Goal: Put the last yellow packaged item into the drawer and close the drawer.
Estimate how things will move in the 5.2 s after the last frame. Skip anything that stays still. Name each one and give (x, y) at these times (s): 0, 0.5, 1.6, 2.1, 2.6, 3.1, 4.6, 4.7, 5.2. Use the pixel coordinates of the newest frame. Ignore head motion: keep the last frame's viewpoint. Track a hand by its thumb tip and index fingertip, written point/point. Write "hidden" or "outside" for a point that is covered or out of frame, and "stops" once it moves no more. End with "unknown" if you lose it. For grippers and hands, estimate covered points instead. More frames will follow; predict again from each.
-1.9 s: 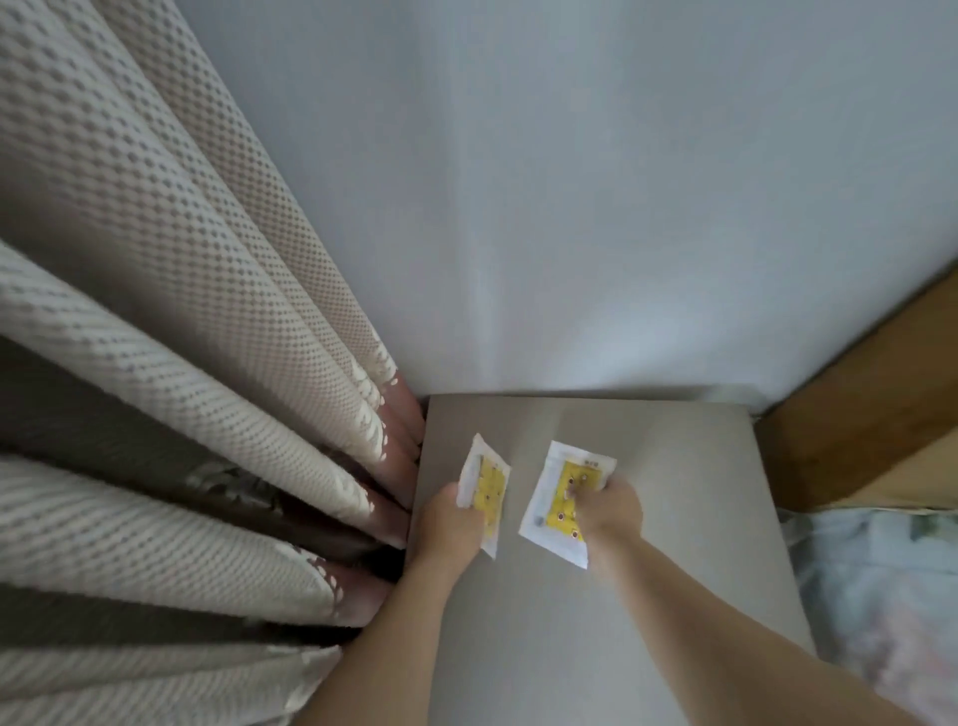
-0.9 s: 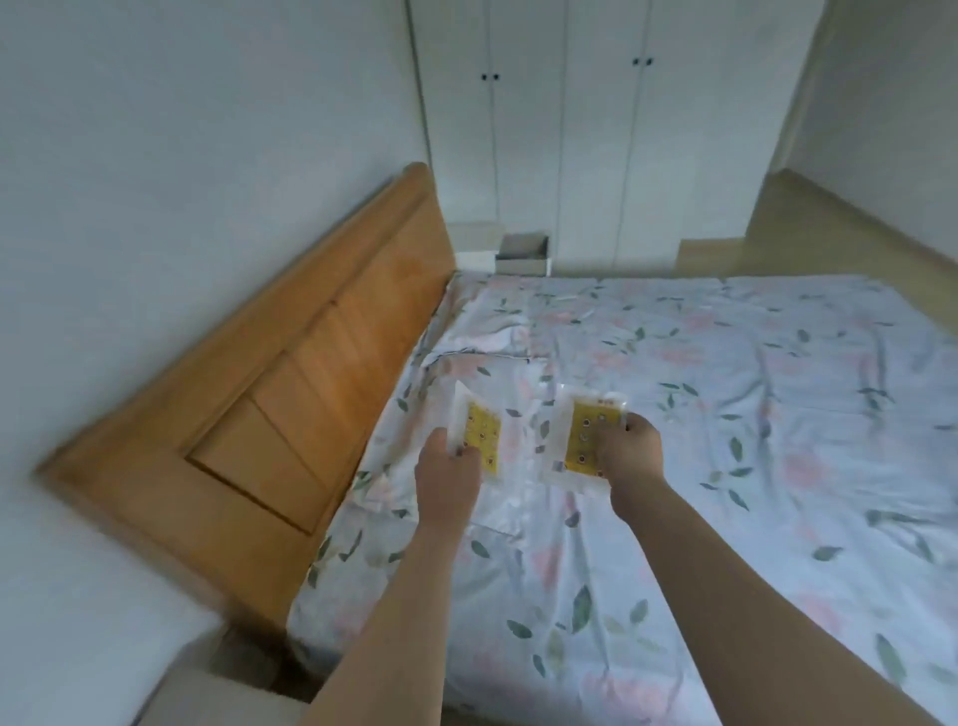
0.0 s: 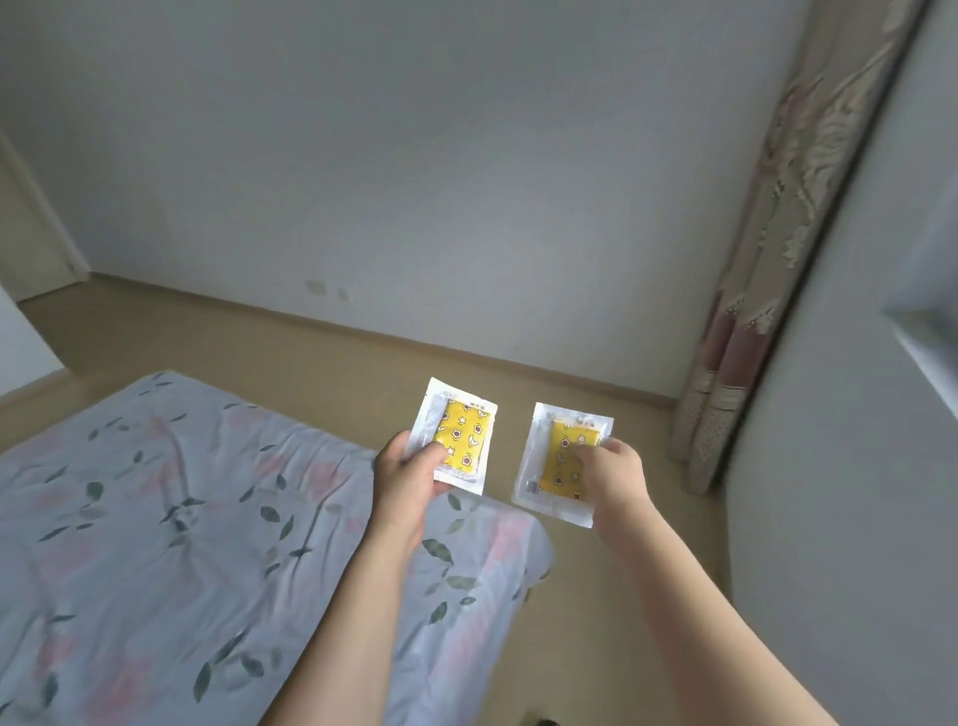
yellow patterned packet in white wrapper: (457, 436) (554, 276) (368, 194) (267, 197) (163, 190) (90, 183) outside outside outside
yellow patterned packet in white wrapper: (563, 463) (619, 308) (400, 203) (295, 202) (196, 192) (122, 182) outside outside outside
left hand: (444, 457)/(451, 439) (545, 284)/(547, 276) (365, 200)/(364, 199) (266, 204)/(264, 200) (164, 197)/(160, 195) (87, 187)/(87, 184) outside outside outside
right hand: (580, 455)/(574, 453) (629, 291)/(629, 299) (405, 194)/(401, 197) (299, 197)/(293, 198) (198, 190)/(193, 191) (123, 179)/(118, 179) outside outside outside

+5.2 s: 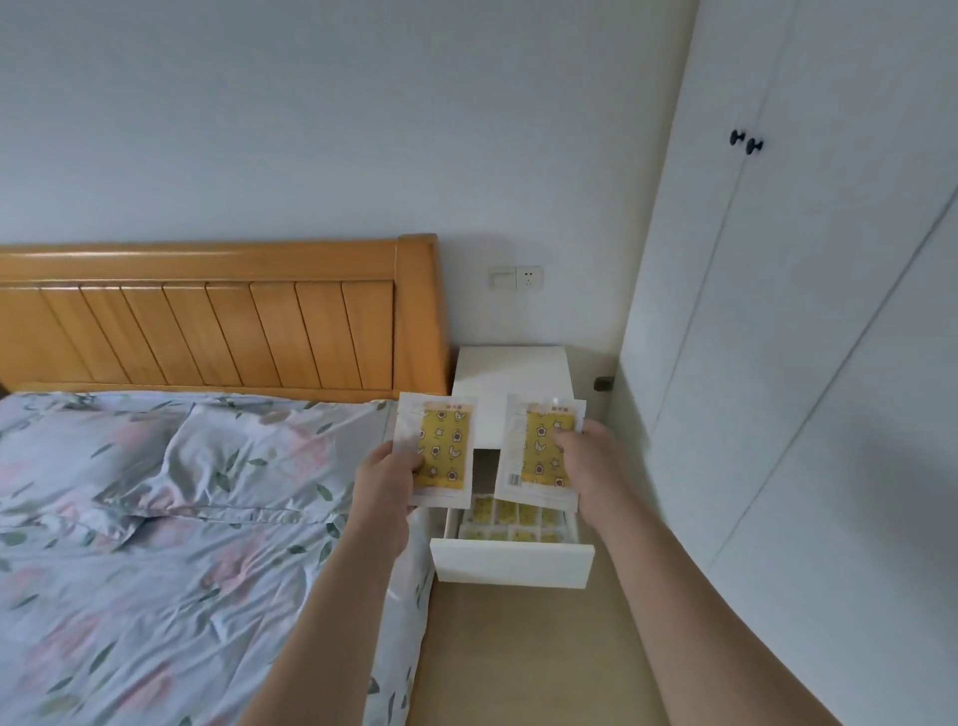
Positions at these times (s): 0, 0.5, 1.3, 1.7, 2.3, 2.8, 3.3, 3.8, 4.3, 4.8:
yellow patterned packet in white wrapper: (437, 449) (464, 398) (478, 522) (478, 530) stops
yellow patterned packet in white wrapper: (540, 451) (518, 408) (508, 526) (503, 533) stops
left hand: (418, 459)/(428, 443) (459, 403)/(460, 398) (474, 514)/(477, 493) (478, 517)/(480, 506) (476, 517)/(479, 506) (475, 522)/(478, 518) (477, 525)/(477, 521) (481, 515)/(480, 514) (494, 532)/(489, 488) (491, 546)/(492, 491)
right hand: (562, 437)/(547, 429) (533, 405)/(526, 404) (516, 512)/(517, 507) (518, 517)/(518, 518) (518, 522)/(518, 517) (517, 520)/(514, 515) (517, 519)/(514, 516) (516, 512)/(512, 513) (513, 527)/(518, 498) (523, 548)/(522, 504)

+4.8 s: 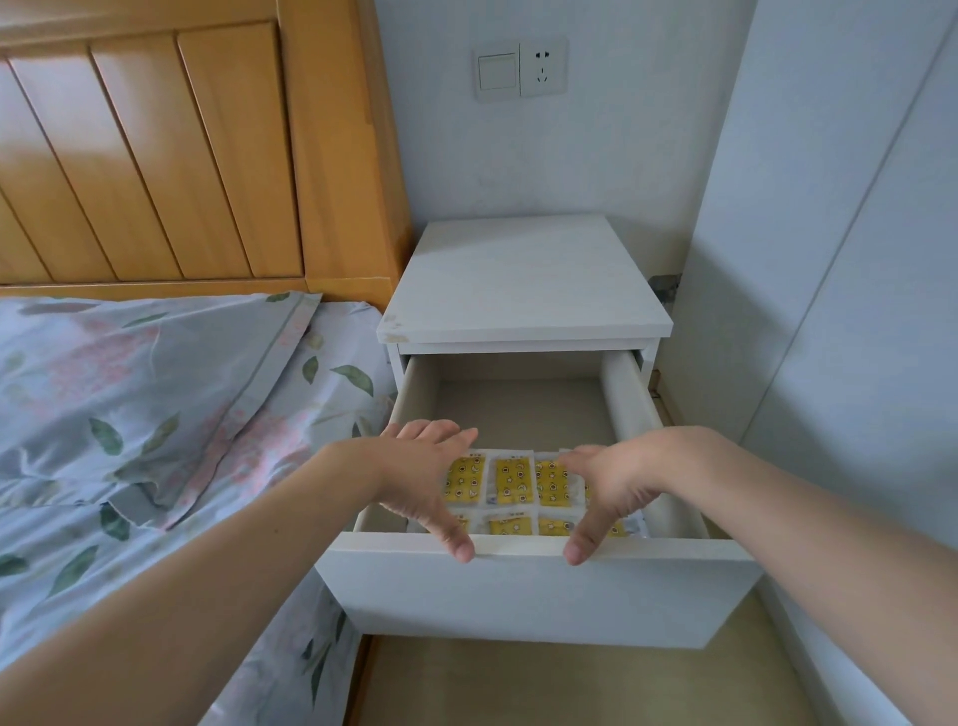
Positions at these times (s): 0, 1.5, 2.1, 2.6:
white nightstand drawer: (534, 524) (520, 422) (517, 394) (515, 395)
left hand: (472, 556)/(478, 424) (489, 386)/(475, 311) (469, 364)/(470, 318) (477, 353)/(472, 305)
right hand: (565, 560)/(551, 453) (538, 389)/(557, 314) (558, 372)/(570, 331) (554, 382)/(567, 327)

